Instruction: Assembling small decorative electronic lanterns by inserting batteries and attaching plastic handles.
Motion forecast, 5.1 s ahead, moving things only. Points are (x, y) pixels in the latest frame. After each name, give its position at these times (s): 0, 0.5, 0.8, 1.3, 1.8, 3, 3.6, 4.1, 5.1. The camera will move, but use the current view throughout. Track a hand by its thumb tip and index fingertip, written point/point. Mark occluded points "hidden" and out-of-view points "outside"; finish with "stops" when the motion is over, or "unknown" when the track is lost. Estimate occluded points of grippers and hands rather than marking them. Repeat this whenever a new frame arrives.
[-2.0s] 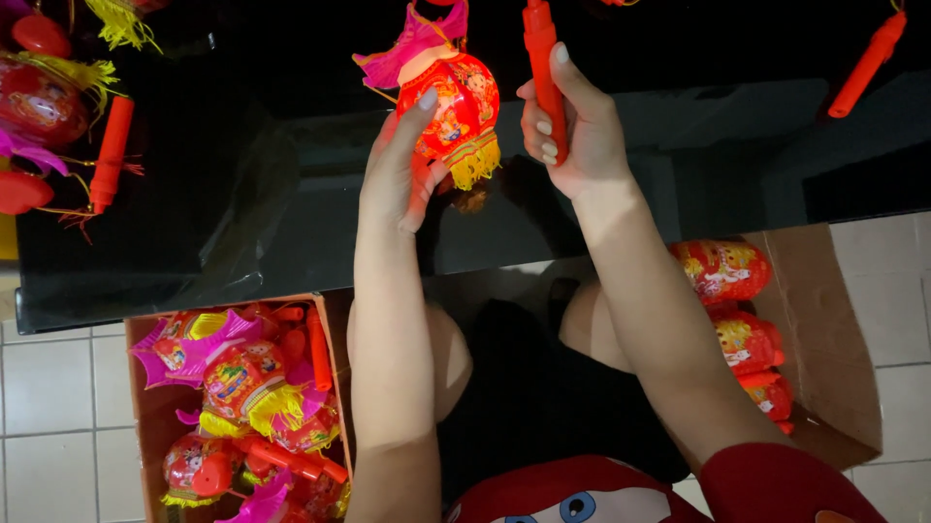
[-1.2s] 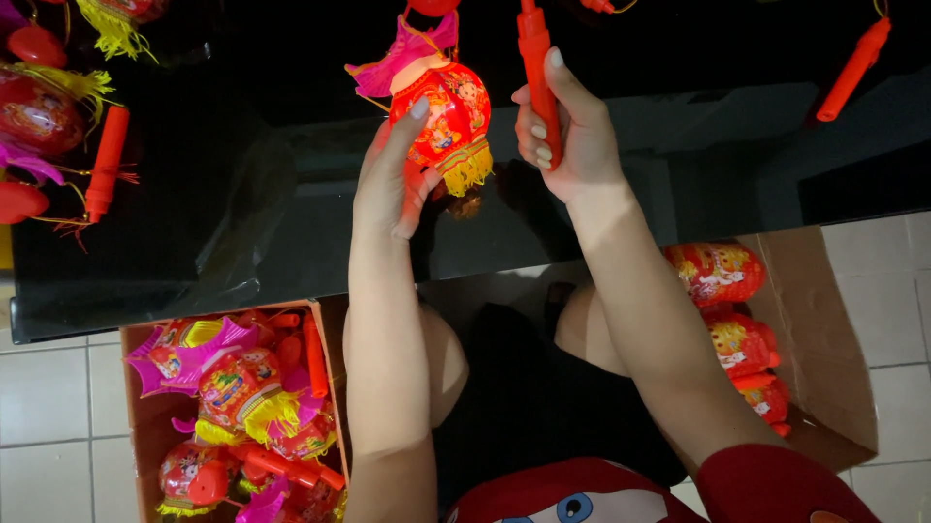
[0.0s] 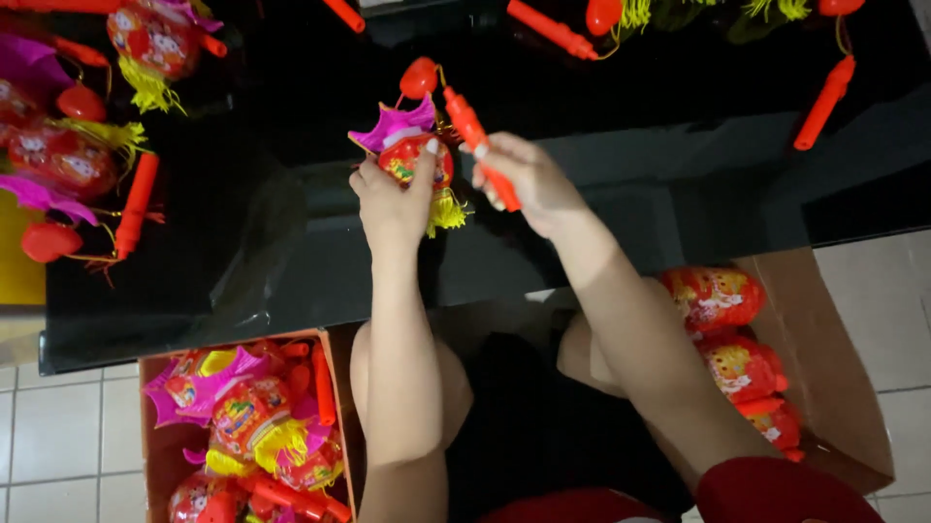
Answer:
red lantern with pink roof: (413, 163) (357, 179) stops
red plastic handle tube: (482, 148) (472, 157) (464, 172) (471, 172) (473, 170) (474, 146) (469, 143) (472, 146) (462, 160)
left hand: (440, 149)/(379, 159) (466, 152)/(436, 143) (425, 144)/(439, 134) (454, 146)/(464, 133) (454, 149)/(463, 135) (411, 136)/(435, 123) (401, 137)/(424, 121) stops
right hand: (476, 149)/(471, 154) (474, 175)/(464, 156) (468, 179)/(458, 165) (470, 167)/(475, 195) (461, 175)/(467, 194) (490, 159)/(498, 144) (498, 154)/(508, 129) (505, 147)/(502, 129) (481, 175)/(482, 162)

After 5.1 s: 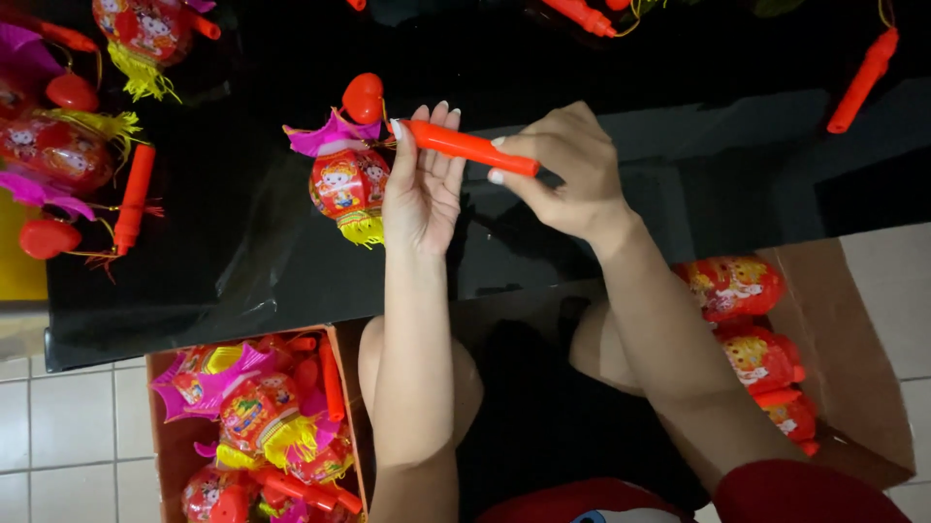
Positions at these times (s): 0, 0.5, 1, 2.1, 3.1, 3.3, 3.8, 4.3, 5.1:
red plastic handle tube: (471, 148) (481, 151) (474, 212) (479, 166) (581, 128) (544, 133) (489, 155) stops
blue and white battery: hidden (415, 138) (430, 169) (472, 173) (448, 212) (442, 222) stops
left hand: (400, 129)/(427, 109) (379, 126)/(407, 110) (397, 134)/(425, 125) (438, 140)/(457, 123) (461, 142)/(467, 122) (446, 135)/(457, 124) (420, 127)/(428, 114) (422, 128)/(423, 111) (419, 131)/(419, 112)
right hand: (492, 165)/(494, 151) (497, 166)/(500, 147) (468, 234)/(460, 207) (460, 187)/(469, 161) (601, 89)/(573, 112) (548, 118)/(552, 114) (493, 167)/(492, 160) (502, 162)/(515, 141) (495, 166)/(495, 142)

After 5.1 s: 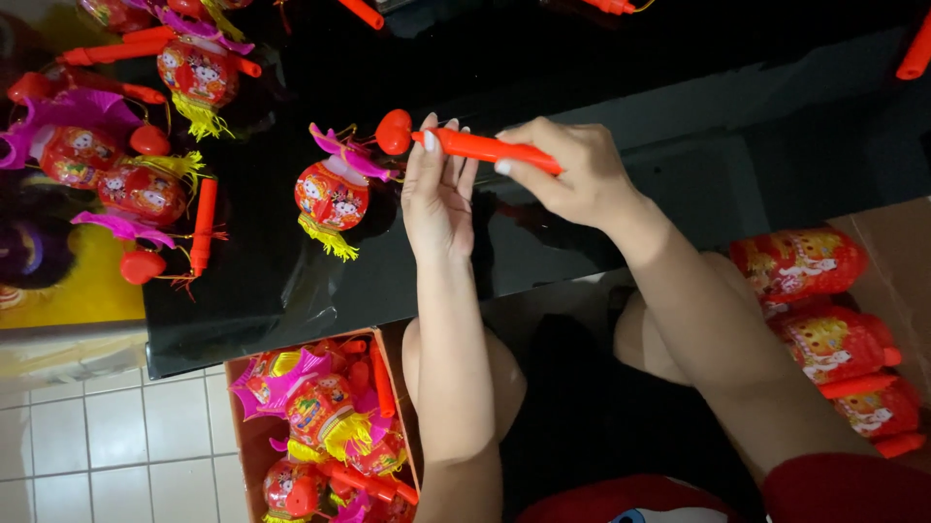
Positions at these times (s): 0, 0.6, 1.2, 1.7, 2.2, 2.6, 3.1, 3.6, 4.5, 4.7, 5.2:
red lantern with pink roof: (332, 193) (332, 193) (332, 193) (347, 191) (392, 189) (406, 192) (386, 187) (293, 344) (302, 500) stops
red plastic handle tube: (495, 150) (488, 148) (486, 153) (494, 151) (501, 172) (519, 142) (448, 160) (323, 320) (301, 492) hidden hidden
left hand: (431, 139)/(433, 120) (438, 138)/(435, 118) (445, 140)/(443, 121) (462, 144)/(458, 116) (472, 161)/(467, 121) (363, 182)/(356, 171) (429, 203)/(361, 161) (276, 360)/(274, 344) (227, 438)/(158, 474) (239, 244)/(135, 257) (271, 76)/(164, 34)
right hand: (506, 164)/(503, 141) (510, 141)/(503, 149) (491, 163)/(490, 144) (494, 164)/(497, 146) (503, 135)/(502, 210) (530, 110)/(532, 173) (468, 152)/(464, 177) (339, 309)/(322, 266) (384, 285)/(382, 250) (451, 201)/(468, 119) (462, 183)/(476, 134)

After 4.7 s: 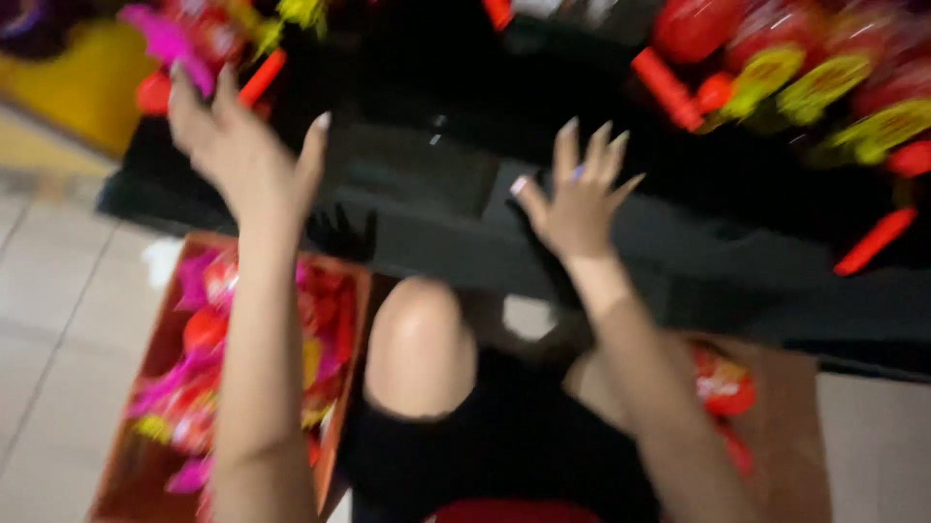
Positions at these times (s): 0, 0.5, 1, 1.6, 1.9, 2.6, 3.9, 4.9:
red lantern with pink roof: outside outside outside (618, 146) (640, 149) (635, 151) (637, 146) (660, 142)
red plastic handle tube: outside outside outside (653, 181) (658, 192) (637, 205) (649, 197) (675, 191)
left hand: (325, 116)/(227, 69) outside outside (577, 187)/(562, 107) (623, 193)/(599, 93) (614, 165)/(579, 120) (603, 159)/(581, 123) (580, 183)/(571, 151)
right hand: (516, 183)/(569, 124) (530, 174)/(558, 142) (529, 173)/(560, 137) (595, 213)/(705, 117) (586, 221)/(651, 150) (584, 204)/(626, 161) (581, 200)/(635, 136) (611, 193)/(694, 118)

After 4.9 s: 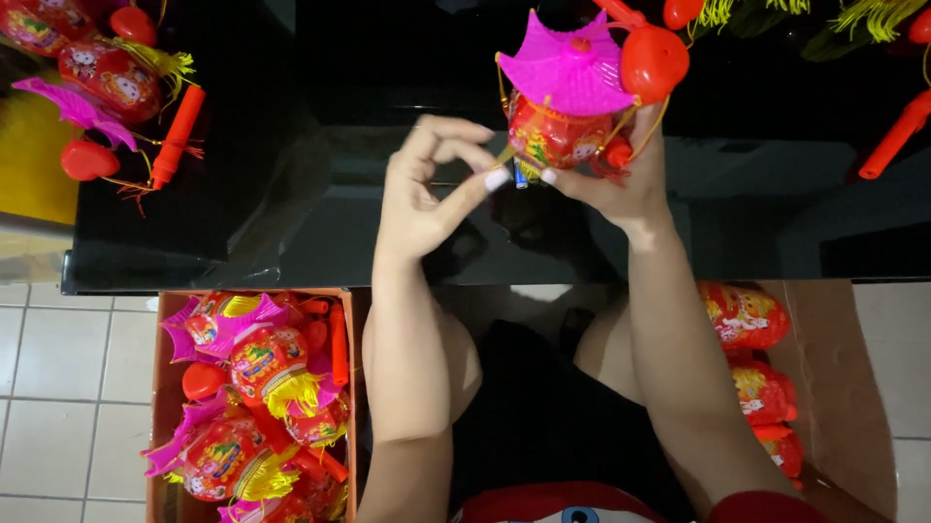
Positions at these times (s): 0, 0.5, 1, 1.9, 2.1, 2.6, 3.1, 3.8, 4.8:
red lantern with pink roof: (561, 116) (576, 142) (597, 148) (581, 183) (561, 209) (533, 145) (482, 120) (444, 111) (455, 117)
red plastic handle tube: (618, 153) (643, 169) hidden hidden hidden (620, 165) (586, 170) (570, 140) (597, 115)
left hand: (501, 172)/(483, 138) (447, 134)/(450, 126) (445, 130)/(441, 94) (478, 136)/(485, 111) (512, 160)/(524, 132) (558, 195)/(529, 128) (503, 156)/(447, 93) (437, 112)/(434, 97) (453, 121)/(441, 105)
right hand: (550, 168)/(618, 66) (592, 203)/(625, 107) (586, 204)/(613, 113) (599, 199)/(626, 105) (601, 198)/(627, 103) (567, 178)/(568, 115) (555, 192)/(557, 175) (568, 131)/(539, 126) (600, 115)/(578, 82)

